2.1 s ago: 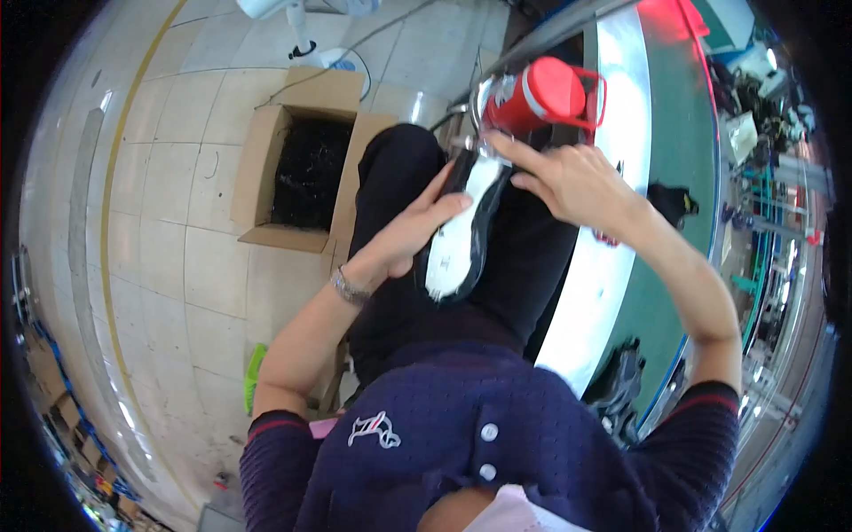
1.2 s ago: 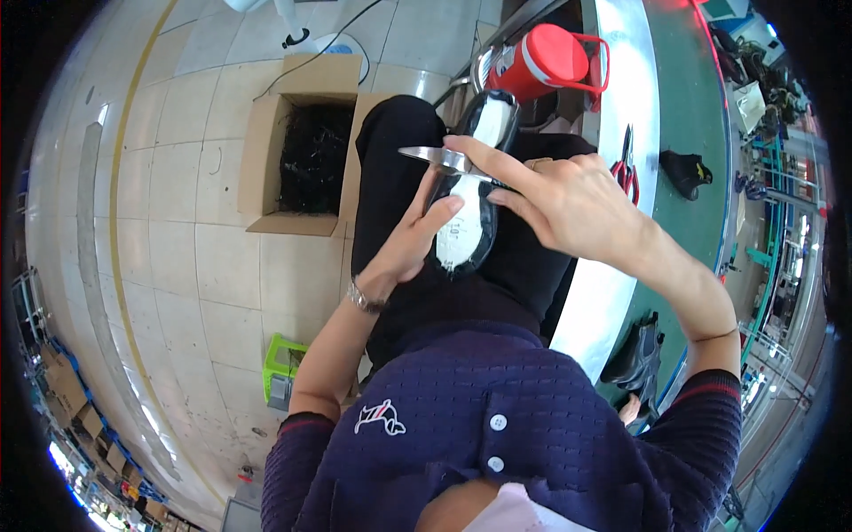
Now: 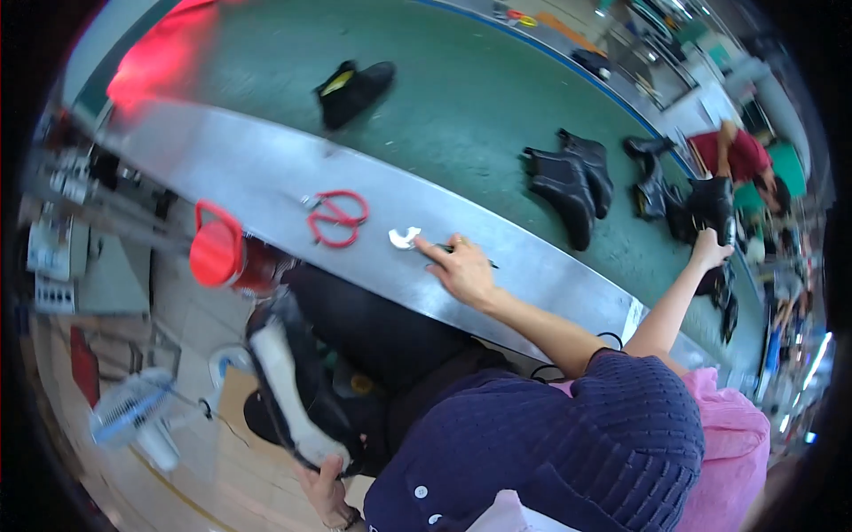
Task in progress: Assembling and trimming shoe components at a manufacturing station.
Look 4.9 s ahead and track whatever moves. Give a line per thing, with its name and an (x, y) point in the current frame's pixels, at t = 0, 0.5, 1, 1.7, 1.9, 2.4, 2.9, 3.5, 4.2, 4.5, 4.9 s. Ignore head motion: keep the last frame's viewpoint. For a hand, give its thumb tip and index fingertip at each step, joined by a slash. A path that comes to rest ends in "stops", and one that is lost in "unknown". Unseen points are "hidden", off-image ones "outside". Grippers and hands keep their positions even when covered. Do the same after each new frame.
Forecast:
black ankle boot with white insole: (296, 386) (571, 200) (571, 200) (571, 200) (571, 200) hidden hidden hidden hidden hidden hidden
black ankle boot with white insole: (354, 93) (354, 93) (343, 113) (295, 403) (283, 434) (301, 410) (302, 403) (296, 409) stops
green-handled lasting pliers: (433, 247) (425, 253) (425, 253) (402, 257) (421, 237) (290, 355) (240, 405) (263, 398) (243, 394) (232, 398) (200, 413)
left hand: (335, 455)/(292, 419) (573, 252)/(536, 180) (341, 293)/(307, 254) (354, 431)/(276, 416) (328, 456)/(295, 443) (270, 413)/(272, 395) (248, 400)/(241, 394) (248, 409)/(236, 401) (258, 409)/(237, 399) (262, 410)/(240, 396) (255, 414)/(239, 406)
right hand: (428, 269)/(413, 240) (353, 180)/(358, 138) (341, 82)/(345, 85) (393, 254)/(383, 222) (438, 246)/(427, 217) (315, 351)/(292, 317) (254, 401)/(251, 376) (295, 396)/(259, 375) (262, 386)/(234, 371) (253, 381)/(207, 375) (229, 401)/(178, 399)

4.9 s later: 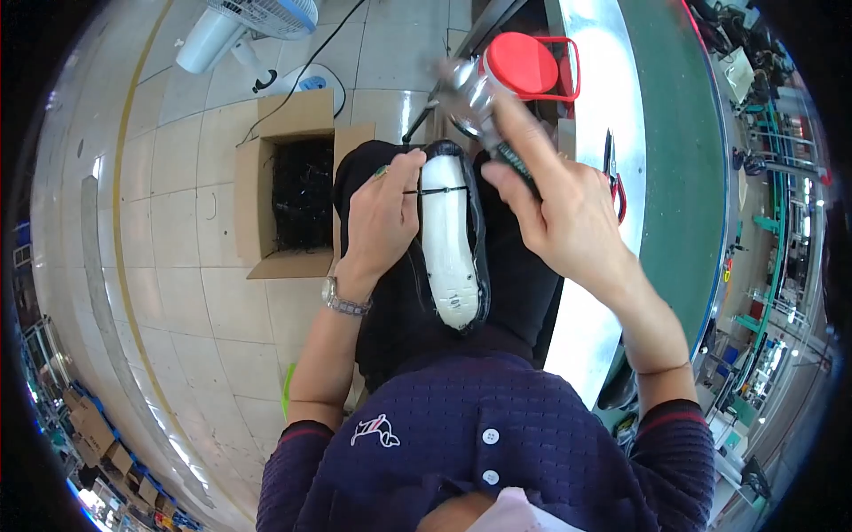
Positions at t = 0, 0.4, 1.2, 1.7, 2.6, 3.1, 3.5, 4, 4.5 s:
black ankle boot with white insole: (449, 237) (450, 239) (462, 222) (460, 228) (449, 230) (497, 155) stops
green-handled lasting pliers: (490, 133) (608, 241) (620, 261) (630, 279) (627, 234) (626, 232) (577, 168) (595, 141) (587, 131)
red-handled scissors: (612, 181) (612, 181) (592, 200) (529, 294) (645, 215) stops
black zip tie: (438, 190) (439, 191) (453, 180) (452, 178) hidden hidden hidden hidden hidden
left hand: (408, 178)/(420, 155) (407, 181)/(434, 140) (455, 220)/(421, 192) (443, 228)/(416, 198) (320, 202)/(272, 168) (533, 141)/(516, 118) (512, 184)/(513, 135) (508, 197)/(523, 149) (514, 190)/(520, 145)
right hand: (500, 171)/(496, 86) (586, 254)/(609, 220) (589, 218)/(583, 200) (561, 283)/(509, 313) (617, 233)/(637, 227) (627, 233)/(622, 208) (570, 193)/(557, 151) (589, 188)/(584, 136) (580, 155)/(586, 113)

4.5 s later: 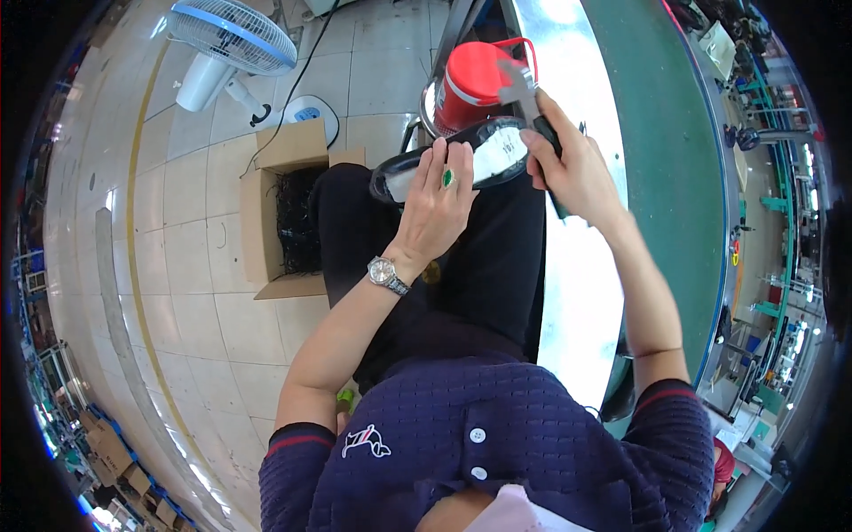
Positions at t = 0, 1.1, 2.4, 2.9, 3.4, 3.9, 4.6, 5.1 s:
black ankle boot with white insole: (459, 160) (469, 159) (447, 227) (449, 236) (442, 233) (441, 227) (413, 206) (415, 193)
green-handled lasting pliers: (535, 120) (465, 138) (445, 242) (421, 162) (422, 180) (413, 205) (384, 249) hidden
left hand: (475, 189)/(470, 144) (435, 194)/(428, 153) (390, 260)/(392, 233) (406, 218)/(397, 185) (407, 236)/(396, 191) (387, 245)/(385, 211) (410, 284)/(408, 255) (424, 291)/(419, 259)
right hand: (528, 143)/(531, 102) (476, 182)/(466, 130) (462, 270)/(418, 237) (426, 215)/(365, 168) (434, 211)/(387, 174) (426, 235)/(377, 194) (436, 267)/(371, 235) (510, 163)/(511, 132)

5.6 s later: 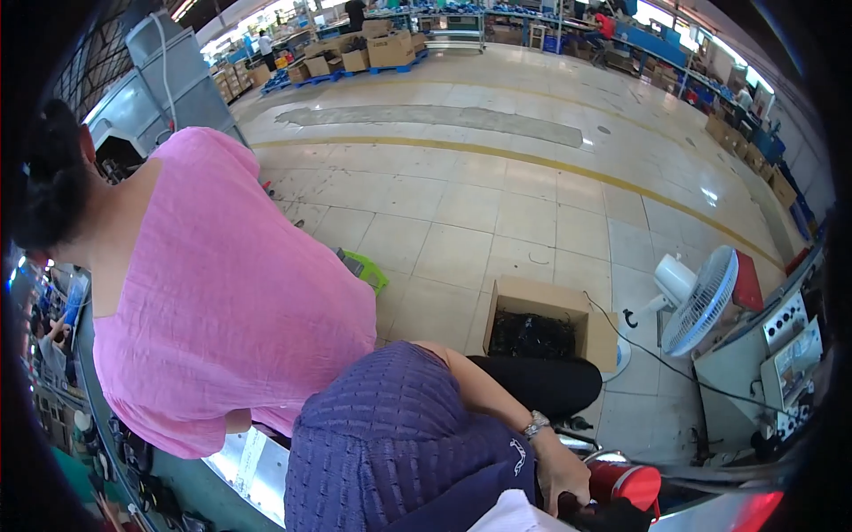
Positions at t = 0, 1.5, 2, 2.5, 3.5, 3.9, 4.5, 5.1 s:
black ankle boot with white insole: (602, 516) outside stops
left hand: (542, 522)/(560, 516) outside (179, 66)/(177, 66) (487, 432)/(511, 430) (464, 369)/(473, 382) (438, 368)/(448, 371) (450, 380)/(454, 385) (494, 369)/(481, 377)

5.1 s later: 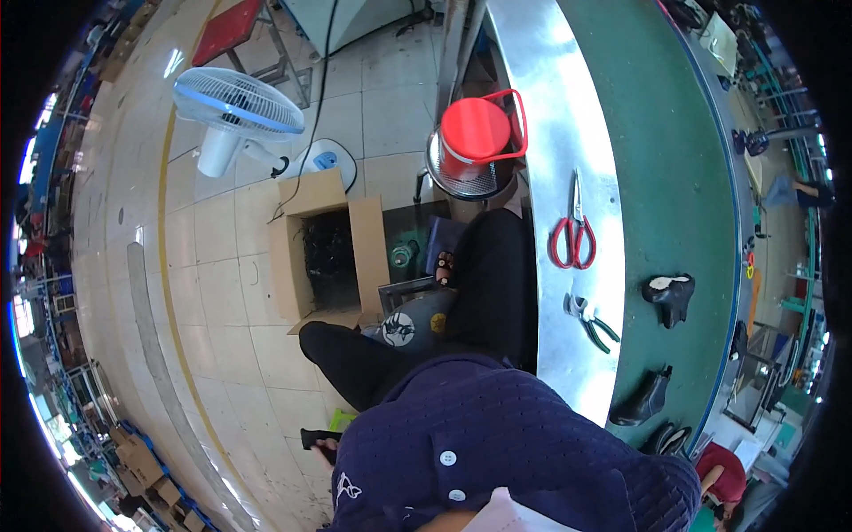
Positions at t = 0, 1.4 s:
black fabric strap pouch: (319, 439) (524, 232)
left hand: (370, 427)/(382, 431) (671, 23)/(734, 70)
right hand: (620, 395)/(622, 386) (479, 335)/(472, 257)

